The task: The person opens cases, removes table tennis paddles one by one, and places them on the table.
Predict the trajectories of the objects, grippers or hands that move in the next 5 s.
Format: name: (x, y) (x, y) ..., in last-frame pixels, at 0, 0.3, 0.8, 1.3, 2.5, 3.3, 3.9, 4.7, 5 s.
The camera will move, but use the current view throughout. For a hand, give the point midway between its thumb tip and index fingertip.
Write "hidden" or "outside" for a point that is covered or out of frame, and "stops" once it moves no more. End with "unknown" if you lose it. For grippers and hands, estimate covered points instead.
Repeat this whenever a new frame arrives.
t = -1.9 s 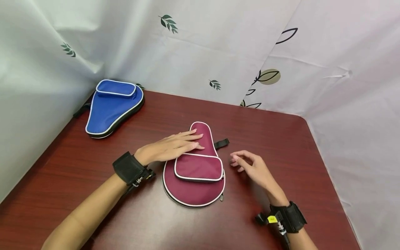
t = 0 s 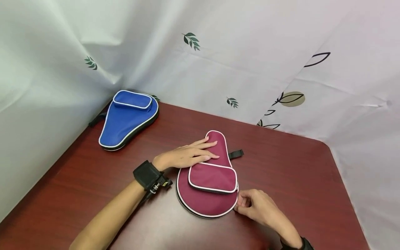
maroon paddle case with white piping: (208, 178) (209, 179) (209, 176) (210, 173) (212, 171) (213, 169) (213, 170) (211, 171) (209, 170)
left hand: (214, 159) (211, 159) (210, 157) (212, 154) (213, 154) (211, 154) (211, 157) (207, 163) (205, 165)
right hand: (241, 212) (240, 212) (245, 210) (243, 207) (247, 201) stops

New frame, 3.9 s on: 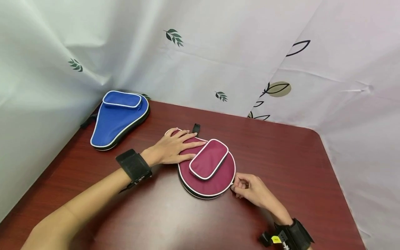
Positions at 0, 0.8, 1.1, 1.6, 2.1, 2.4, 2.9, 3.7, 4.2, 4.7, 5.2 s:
left hand: (199, 151) (195, 157) (193, 159) (192, 165) (194, 168) (193, 169) (213, 171) (215, 167) (213, 161) (214, 160) (214, 157)

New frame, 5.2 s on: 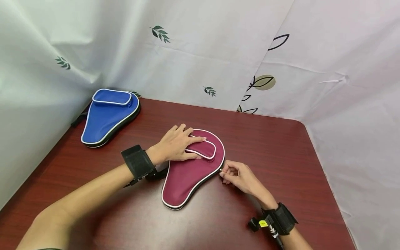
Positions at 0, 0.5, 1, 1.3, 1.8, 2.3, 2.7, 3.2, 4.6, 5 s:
maroon paddle case with white piping: (193, 164) (194, 163) (197, 162) (197, 163) (197, 162) (201, 156) (203, 151) stops
left hand: (203, 149) (204, 146) (204, 151) (203, 149) (204, 146) (206, 140) (208, 135) stops
right hand: (224, 178) (223, 177) (223, 175) (223, 174) (222, 176) (220, 178) (217, 186) (212, 196) (187, 188) (236, 145)

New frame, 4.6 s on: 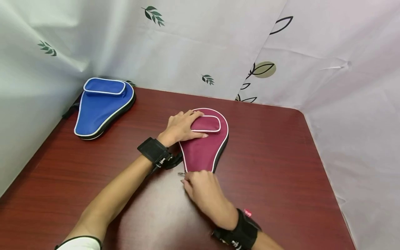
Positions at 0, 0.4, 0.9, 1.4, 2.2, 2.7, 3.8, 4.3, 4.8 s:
maroon paddle case with white piping: (202, 141) (202, 141) (202, 142) (202, 141) (183, 142) (177, 145) stops
red table tennis paddle: hidden hidden hidden hidden (206, 136) (206, 136) (206, 136) (207, 136) (217, 131)
left hand: (206, 125) (207, 125) (223, 137) (223, 144) (139, 128) (130, 143) (126, 145) stops
right hand: (186, 181) (235, 137) (229, 144) (229, 145) (228, 145) (228, 147) (205, 140) (205, 147) (217, 147)

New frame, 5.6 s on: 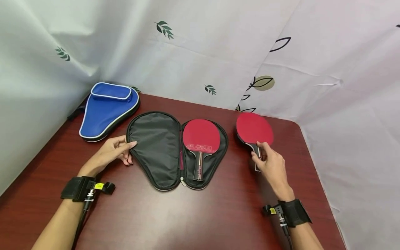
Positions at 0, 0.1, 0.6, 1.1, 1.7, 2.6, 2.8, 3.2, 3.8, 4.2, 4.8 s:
red table tennis paddle: (255, 136) (262, 136) (281, 138) (291, 138) stops
right hand: (257, 150) (263, 149) (283, 153) (295, 151) (297, 151) (302, 145) (304, 144) (302, 144) (289, 145) (275, 144) (255, 141)

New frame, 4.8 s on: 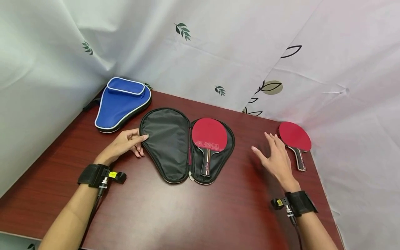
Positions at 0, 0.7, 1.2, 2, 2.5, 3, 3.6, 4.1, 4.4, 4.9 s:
red table tennis paddle: (209, 142) (209, 142) (209, 142) (209, 142) (209, 142) (211, 141) (215, 140) (224, 134) (233, 131) (247, 125)
right hand: (262, 142) (239, 139) (224, 143) (205, 146) (208, 153) (211, 154) (217, 153) (226, 146) (234, 142) (249, 135)

